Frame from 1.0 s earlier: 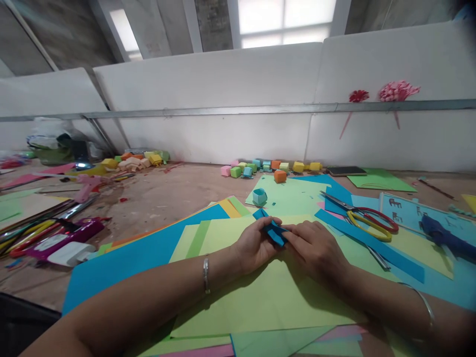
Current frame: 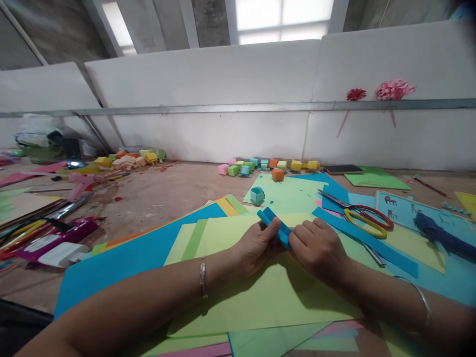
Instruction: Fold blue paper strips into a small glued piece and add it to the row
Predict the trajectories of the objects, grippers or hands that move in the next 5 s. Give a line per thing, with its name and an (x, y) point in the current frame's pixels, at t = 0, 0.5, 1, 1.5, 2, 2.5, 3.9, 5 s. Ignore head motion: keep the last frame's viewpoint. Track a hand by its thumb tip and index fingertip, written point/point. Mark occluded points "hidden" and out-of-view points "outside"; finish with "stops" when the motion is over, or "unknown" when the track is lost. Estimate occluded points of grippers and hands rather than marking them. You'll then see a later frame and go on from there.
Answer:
folded blue paper piece: (277, 227) (278, 227) (277, 228) (280, 225) (269, 230) (274, 229) (291, 234) (288, 232)
left hand: (283, 216)/(278, 228) (286, 218)/(279, 226) (287, 230)/(282, 223) (281, 220)/(273, 213) (281, 238)/(277, 219) (269, 245)/(276, 225) (293, 243)/(299, 238) (285, 236)/(298, 233)
right hand: (290, 232)/(299, 247) (292, 232)/(296, 245) (296, 231)/(290, 233) (295, 228)/(293, 233) (287, 251)/(283, 250) (296, 237)/(285, 229) (298, 229)/(304, 241) (295, 231)/(296, 233)

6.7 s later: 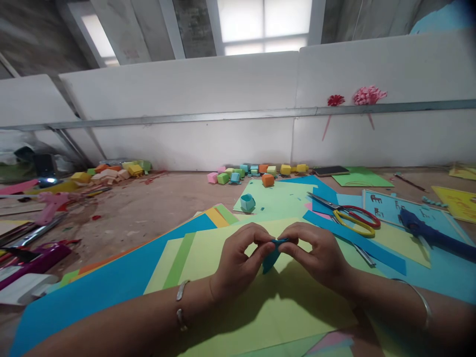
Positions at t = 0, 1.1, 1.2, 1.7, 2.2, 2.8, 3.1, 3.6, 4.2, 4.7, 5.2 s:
folded blue paper piece: (272, 254) (276, 280) (281, 266) (273, 227) (274, 231) (277, 236) (280, 243) (280, 253) (282, 260) (279, 241) (275, 239)
left hand: (273, 242)/(272, 247) (286, 252)/(269, 235) (281, 244)/(267, 231) (276, 232)/(282, 236) (267, 235)/(275, 241) (264, 242)/(283, 228) (261, 253)/(286, 237) (277, 251)/(283, 252) (283, 253)/(285, 258) (272, 242)/(278, 240) (280, 236)/(279, 231)
right hand: (278, 244)/(280, 245) (281, 244)/(279, 251) (285, 233)/(285, 242) (283, 251)/(279, 261) (292, 240)/(285, 233) (284, 237)/(285, 237) (284, 235)/(290, 232) (286, 236)/(287, 241) (282, 243)/(286, 254) (284, 237)/(284, 243) (292, 220)/(281, 216)

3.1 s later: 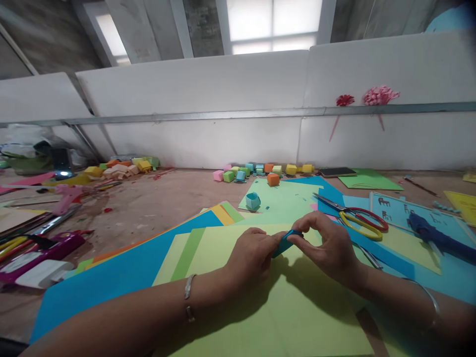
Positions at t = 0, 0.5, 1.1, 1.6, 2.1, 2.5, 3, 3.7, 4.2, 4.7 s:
folded blue paper piece: (286, 242) (286, 251) (288, 258) (285, 240) (281, 238) (276, 237) (283, 245) stops
left hand: (266, 251)/(292, 236) (282, 249)/(288, 251) (288, 252)/(290, 257) (278, 241)/(283, 238) (286, 235)/(284, 230) (274, 221)/(278, 227) (268, 249)/(275, 250) (269, 250)/(271, 260) (269, 256)/(268, 262) (275, 257)/(271, 262)
right hand: (290, 233)/(296, 232) (292, 235)/(293, 240) (288, 242)/(292, 253) (290, 236)/(290, 241) (298, 219)/(287, 215) (295, 228)/(286, 231) (293, 238)/(292, 241) (300, 249)/(302, 257) (301, 265)/(305, 275) (289, 251)/(286, 254)

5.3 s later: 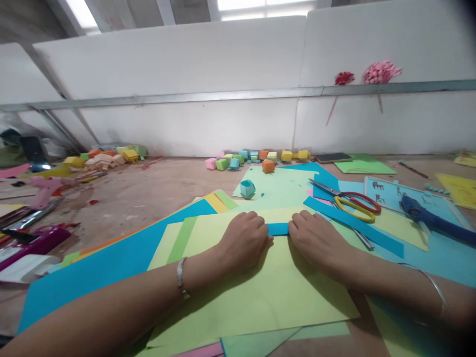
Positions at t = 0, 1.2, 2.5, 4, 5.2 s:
left hand: (268, 237)/(260, 242) (268, 221)/(273, 218) (274, 230)/(274, 227) (266, 242)/(274, 240) (259, 230)/(247, 219)
right hand: (300, 231)/(297, 236) (293, 217)/(283, 221) (289, 233)/(289, 236) (304, 239)/(274, 234) (298, 243)/(308, 236)

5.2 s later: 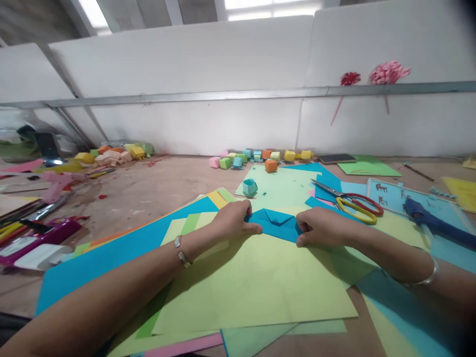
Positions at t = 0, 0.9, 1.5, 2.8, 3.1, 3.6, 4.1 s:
folded blue paper piece: (275, 225) (272, 225) (286, 229) (281, 239) (274, 242) (270, 240) (270, 232)
left hand: (260, 228)/(248, 217) (251, 229)/(240, 239) (263, 232)/(275, 229) (273, 252)/(269, 239) (260, 268)/(269, 243) (247, 280)/(266, 242) (266, 241)/(268, 236)
right hand: (298, 241)/(308, 235) (296, 242)/(308, 238) (298, 203)/(286, 197) (299, 245)/(304, 229) (301, 244)/(307, 231) (285, 249)/(282, 227) (282, 244)/(288, 249)

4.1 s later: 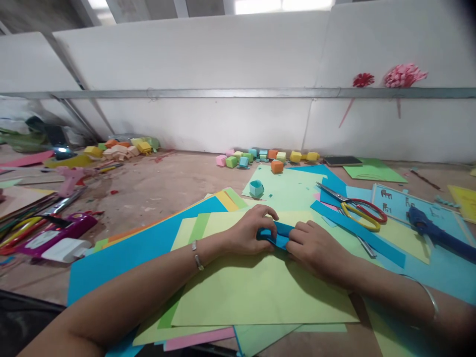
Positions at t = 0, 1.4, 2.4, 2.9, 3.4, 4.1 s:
folded blue paper piece: (277, 236) (282, 214) (287, 219) (284, 224) (287, 227) (290, 235)
left hand: (273, 245)/(275, 240) (283, 217)/(283, 208) (287, 203)/(288, 208) (286, 212)/(287, 213) (291, 215)/(294, 217) (284, 216)/(289, 216)
right hand: (288, 247)/(294, 252) (289, 215)/(291, 215) (293, 206)/(295, 212) (292, 215)/(289, 218) (296, 215)/(295, 212) (294, 216)/(294, 222)

